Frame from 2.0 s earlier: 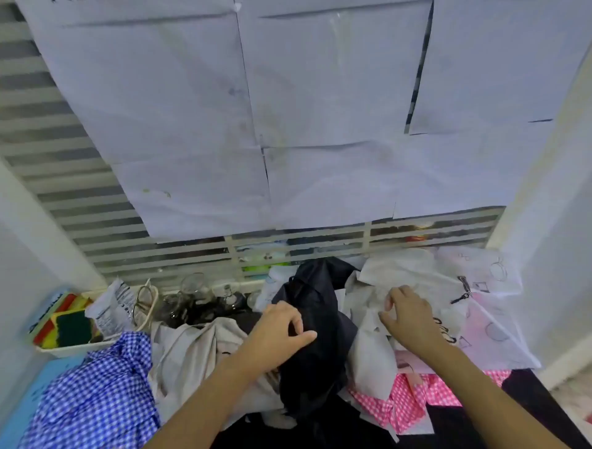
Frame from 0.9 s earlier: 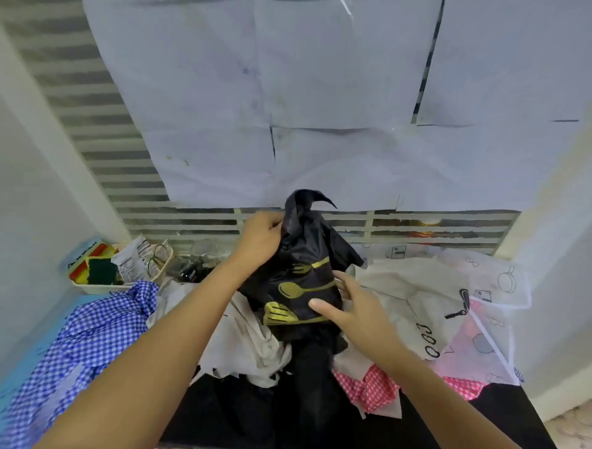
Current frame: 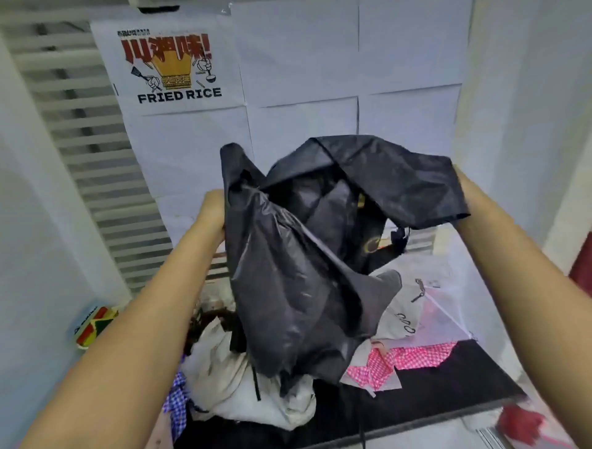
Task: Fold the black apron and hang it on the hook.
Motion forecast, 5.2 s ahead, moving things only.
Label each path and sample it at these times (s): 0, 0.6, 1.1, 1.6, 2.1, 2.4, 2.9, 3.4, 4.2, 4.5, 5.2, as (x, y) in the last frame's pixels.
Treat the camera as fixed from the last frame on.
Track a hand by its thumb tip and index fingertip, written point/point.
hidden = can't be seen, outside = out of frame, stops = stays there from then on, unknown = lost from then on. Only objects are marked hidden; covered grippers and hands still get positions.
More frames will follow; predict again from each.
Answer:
black apron with gold COOKING print: (367, 251) (415, 282) (388, 258) (383, 292) (348, 325) (336, 343) (353, 345) (354, 399) (340, 287) (351, 311) (363, 343)
plain black apron: (274, 284) (260, 282) (273, 316) stops

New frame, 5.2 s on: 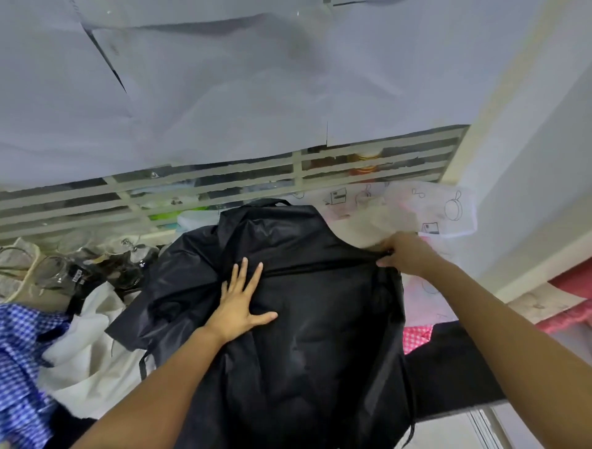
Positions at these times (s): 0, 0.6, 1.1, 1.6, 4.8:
black apron with gold COOKING print: (310, 329) (290, 341) (284, 348) (288, 397) outside
left hand: (279, 314)/(260, 263) (289, 401)/(285, 367) outside/(240, 430) outside outside
right hand: (382, 262)/(373, 255) (332, 403)/(344, 355) outside outside outside

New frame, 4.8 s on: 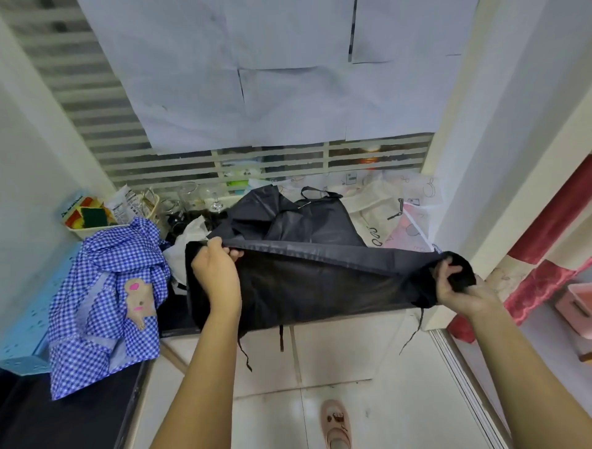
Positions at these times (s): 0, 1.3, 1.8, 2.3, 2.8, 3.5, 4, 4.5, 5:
black apron with gold COOKING print: (319, 268) (334, 239) (332, 245) (334, 246) (327, 244) (324, 268) (326, 268) (328, 255) (332, 259)
left hand: (218, 243)/(230, 248) (277, 212)/(281, 214) (264, 290)/(260, 289) (250, 287)/(262, 288) (213, 240)/(221, 254) (291, 302)/(269, 290) (294, 318)/(265, 290) (288, 305)/(263, 291) (289, 307)/(265, 292)
right hand: (447, 263)/(444, 259) (349, 239)/(343, 244) (342, 290)/(335, 308) (353, 286)/(349, 292) (364, 287)/(362, 287) (376, 300)/(375, 302) (420, 312)/(422, 313) (436, 240)/(425, 241) (438, 261)/(439, 256)

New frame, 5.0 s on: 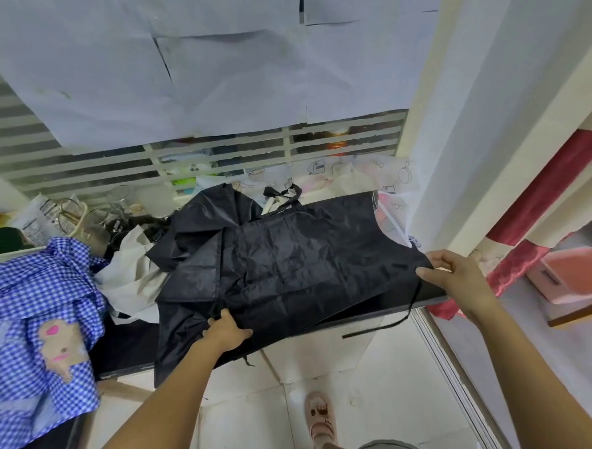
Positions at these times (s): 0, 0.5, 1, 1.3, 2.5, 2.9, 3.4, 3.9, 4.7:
black apron with gold COOKING print: (296, 273) (301, 279) (285, 283) (280, 282) (296, 259) (308, 253) (301, 255) (302, 267) (296, 319)
left hand: (252, 330)/(223, 313) (237, 310)/(234, 298) (197, 256)/(172, 238) (171, 241)/(163, 244) (275, 190)/(274, 195) (283, 185)/(279, 168) (285, 277)/(275, 245) (240, 394)/(249, 325) (162, 396)/(171, 394)
right hand: (417, 272)/(417, 266) (382, 273)/(385, 264) (316, 216)/(316, 199) (313, 217)/(308, 216) (304, 210)/(306, 201) (307, 184)/(308, 178) (307, 307)/(292, 279) (332, 351)/(311, 325) (386, 348)/(362, 326)

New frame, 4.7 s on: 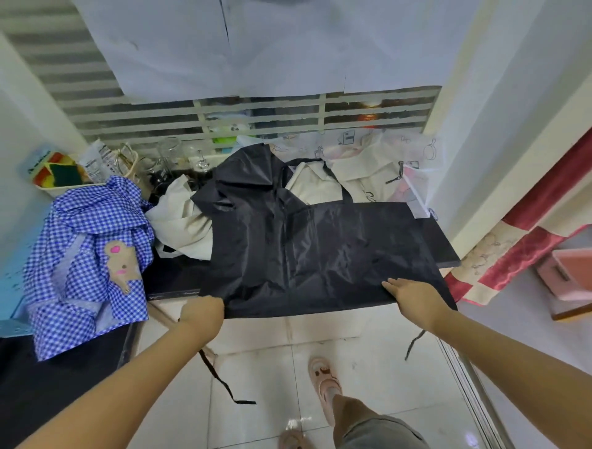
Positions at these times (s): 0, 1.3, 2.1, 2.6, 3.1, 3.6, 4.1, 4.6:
black apron with gold COOKING print: (324, 259) (322, 239) (330, 239) (329, 239) (320, 244) (317, 247) (318, 244) (324, 250)
left hand: (208, 308)/(213, 310) (227, 207)/(225, 214) (230, 238)/(225, 251) (234, 264)/(216, 264) (264, 239)/(258, 226) (314, 250)/(292, 226) (316, 250)/(294, 226) (321, 256)/(291, 236)
right hand: (402, 291)/(380, 274) (413, 215)/(411, 218) (341, 270)/(346, 235) (357, 274)/(359, 236) (361, 276)/(361, 236) (419, 268)/(421, 275) (422, 247)/(427, 253) (438, 248)/(456, 258)

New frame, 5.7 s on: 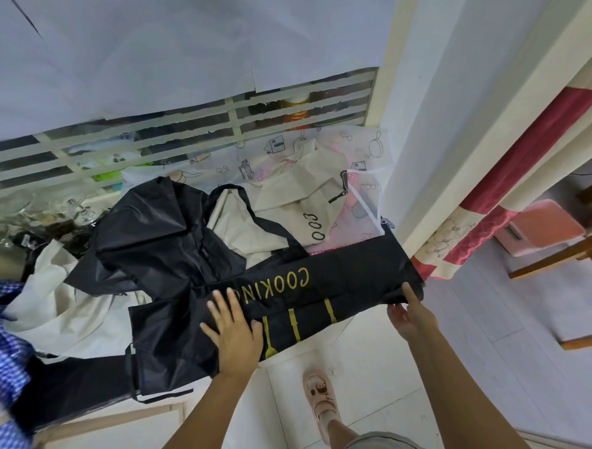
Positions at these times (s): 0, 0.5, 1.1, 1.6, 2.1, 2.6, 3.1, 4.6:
black apron with gold COOKING print: (278, 307) (276, 312) (275, 312) (272, 313) (280, 314) (278, 313) (297, 294) (259, 340)
left hand: (254, 318)/(228, 290) (316, 308)/(297, 286) (300, 309)/(293, 288) (326, 293)/(312, 278) (330, 312)/(303, 282) (307, 311)/(294, 289) (319, 306)/(298, 270) (222, 319)/(220, 319)
right hand: (399, 284)/(397, 297) (400, 267)/(398, 269) (416, 269)/(417, 270) (401, 282)/(403, 285) (412, 262)/(431, 280) (367, 288)/(368, 285) (367, 287)/(376, 271) (284, 325)/(270, 287)

